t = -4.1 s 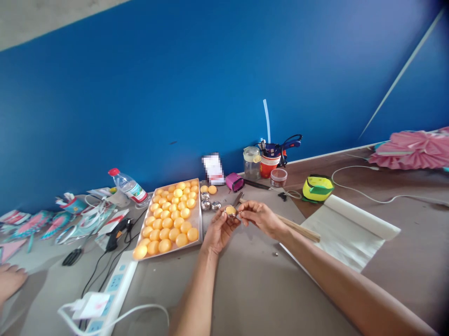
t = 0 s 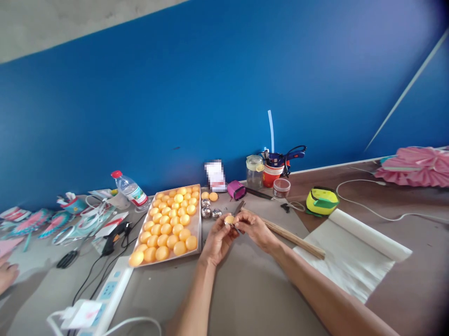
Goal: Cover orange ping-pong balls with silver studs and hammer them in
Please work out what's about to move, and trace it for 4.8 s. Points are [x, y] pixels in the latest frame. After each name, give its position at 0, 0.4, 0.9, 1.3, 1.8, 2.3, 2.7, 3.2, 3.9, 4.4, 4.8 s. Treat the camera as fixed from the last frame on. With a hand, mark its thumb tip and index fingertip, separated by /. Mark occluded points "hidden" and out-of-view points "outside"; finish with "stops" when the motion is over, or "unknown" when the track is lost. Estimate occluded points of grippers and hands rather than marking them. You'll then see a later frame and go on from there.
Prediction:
wooden-handled hammer: [279, 231] [279, 231] [279, 231] [279, 231] [279, 231] [278, 230] [276, 229] [257, 235] [277, 229] [276, 232] [276, 232]
orange ping-pong ball with silver studs: [229, 220] [230, 221] [232, 222] [232, 222] [228, 220] [220, 226] [216, 226] [216, 224] [227, 231] [230, 230] [230, 227]
left hand: [231, 226]/[230, 216] [231, 226]/[231, 216] [233, 227]/[232, 216] [234, 228]/[231, 217] [226, 221]/[227, 213] [215, 218]/[223, 220] [209, 218]/[222, 224] [209, 216]/[220, 224] [228, 229]/[225, 222] [235, 231]/[232, 224] [233, 229]/[228, 219]
right hand: [235, 222]/[237, 226] [236, 223]/[237, 225] [236, 223]/[240, 223] [235, 225]/[240, 225] [249, 212]/[251, 216] [254, 219]/[254, 216] [253, 215]/[252, 213] [238, 225]/[239, 227] [250, 216]/[252, 218] [250, 219]/[249, 217] [238, 232]/[231, 221]

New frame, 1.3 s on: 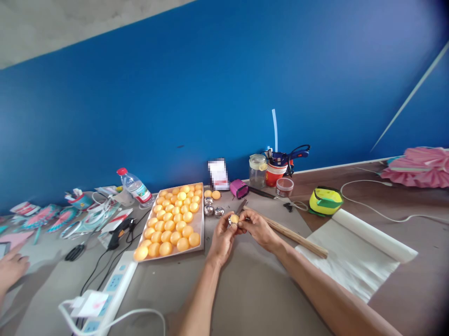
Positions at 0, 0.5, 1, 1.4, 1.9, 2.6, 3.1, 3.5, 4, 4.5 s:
wooden-handled hammer: [281, 229] [281, 229] [280, 228] [277, 227] [259, 232] [279, 227] stops
orange ping-pong ball with silver studs: [234, 219] [230, 218] [222, 223] [218, 224] [218, 221] [229, 228] [232, 227] [232, 225] [239, 221] [238, 225]
left hand: [236, 225]/[233, 214] [228, 219]/[229, 211] [217, 215]/[225, 218] [212, 215]/[224, 222] [211, 213]/[222, 221] [230, 226]/[227, 219] [237, 229]/[234, 221] [235, 227]/[230, 217] [234, 225]/[234, 221] [237, 226]/[237, 220]
right hand: [237, 223]/[242, 223] [251, 210]/[253, 214] [255, 218]/[256, 215] [255, 214]/[253, 211] [240, 223]/[241, 225] [252, 215]/[254, 217] [252, 218]/[251, 215] [240, 229]/[233, 219] [240, 227]/[238, 215] [240, 230]/[236, 216]

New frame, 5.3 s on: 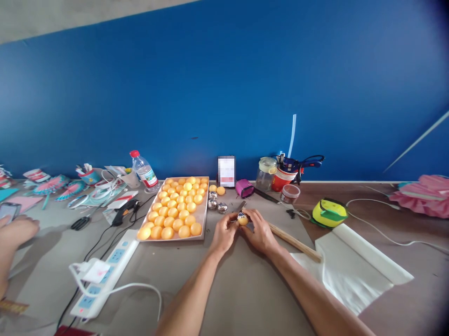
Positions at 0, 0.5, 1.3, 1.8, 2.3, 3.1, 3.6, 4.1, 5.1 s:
orange ping-pong ball with silver studs: [243, 219] [242, 219] [240, 222] [239, 221] [237, 218] [244, 220] [241, 221] [240, 219] [232, 219]
left hand: [239, 222]/[240, 215] [240, 222]/[240, 215] [237, 219]/[242, 226] [235, 218]/[243, 222] [243, 224]/[237, 214] [247, 227]/[243, 216] [247, 228]/[244, 216] [245, 227]/[242, 215] [237, 223]/[234, 212]
right hand: [244, 226]/[242, 212] [243, 226]/[242, 212] [239, 228]/[236, 215] [241, 221]/[235, 215] [250, 215]/[242, 211] [248, 212]/[241, 212] [248, 215]/[239, 212] [248, 216]/[241, 210] [244, 221]/[243, 209]

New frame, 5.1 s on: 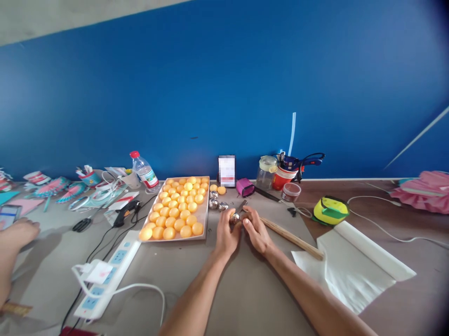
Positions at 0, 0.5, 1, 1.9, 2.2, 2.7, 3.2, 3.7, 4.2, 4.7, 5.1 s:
orange ping-pong ball with silver studs: [234, 218] [221, 214] [219, 215] hidden hidden [232, 218] [237, 219] [236, 225] [240, 224] [242, 219] [242, 217]
left hand: [238, 222]/[235, 211] [228, 221]/[229, 210] [227, 222]/[227, 209] [230, 220]/[232, 212] [229, 219]/[229, 208] [228, 214]/[231, 210] [239, 221]/[239, 215] [229, 215]/[235, 220] [229, 218]/[237, 222] [235, 219]/[240, 222] [233, 216]/[239, 216]
right hand: [245, 220]/[244, 208] [246, 218]/[245, 208] [250, 215]/[248, 207] [247, 216]/[242, 211] [240, 225]/[236, 224] [243, 220]/[240, 212] [241, 227]/[236, 216] [238, 231]/[234, 219] [240, 229]/[238, 218] [242, 224]/[239, 219] [243, 219]/[241, 217]

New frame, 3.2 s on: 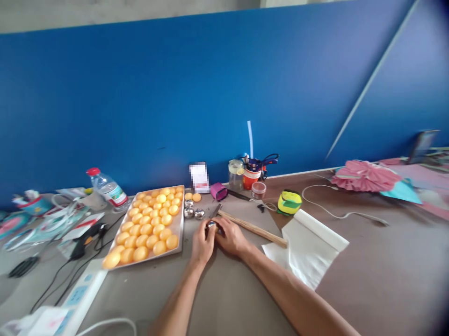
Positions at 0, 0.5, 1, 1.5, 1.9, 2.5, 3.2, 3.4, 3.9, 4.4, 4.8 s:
orange ping-pong ball with silver studs: [211, 226] [215, 231] [223, 226] [224, 221] [222, 220] [221, 220] hidden hidden hidden hidden hidden
shiny silver-covered ball: [199, 214] [199, 214] [199, 214] [199, 214] [199, 214] [199, 214] [199, 214] [199, 214] [197, 210] [197, 223] [199, 223]
left hand: [213, 227]/[213, 222] [202, 223]/[210, 227] [203, 226]/[212, 229] [208, 226]/[214, 228] [207, 224]/[213, 223] [213, 227]/[216, 222] [195, 226]/[199, 218] [191, 225]/[194, 217] [192, 224]/[193, 216] [192, 224]/[195, 217] [192, 222]/[200, 214]
right hand: [215, 233]/[210, 223] [212, 238]/[208, 227] [215, 235]/[214, 225] [216, 230]/[215, 225] [217, 225]/[216, 223] [216, 225]/[215, 218] [216, 231]/[212, 219] [211, 223]/[209, 213] [199, 213]/[197, 208] [199, 230]/[194, 219] [229, 224]/[232, 219]

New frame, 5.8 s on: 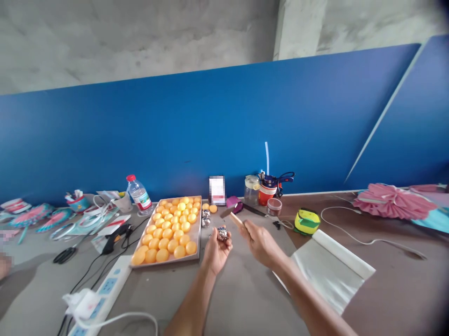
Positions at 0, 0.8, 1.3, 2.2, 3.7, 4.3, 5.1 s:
wooden-handled hammer: [260, 245] [253, 259] [255, 253] stops
left hand: [217, 226]/[225, 228] [216, 227]/[221, 227] [215, 227]/[219, 228] [217, 229]/[218, 227] [216, 227]/[217, 224] [218, 228]/[219, 225] [219, 227]/[223, 228]
right hand: [243, 229]/[246, 237] [241, 247]/[243, 254] [240, 241]/[243, 251] stops

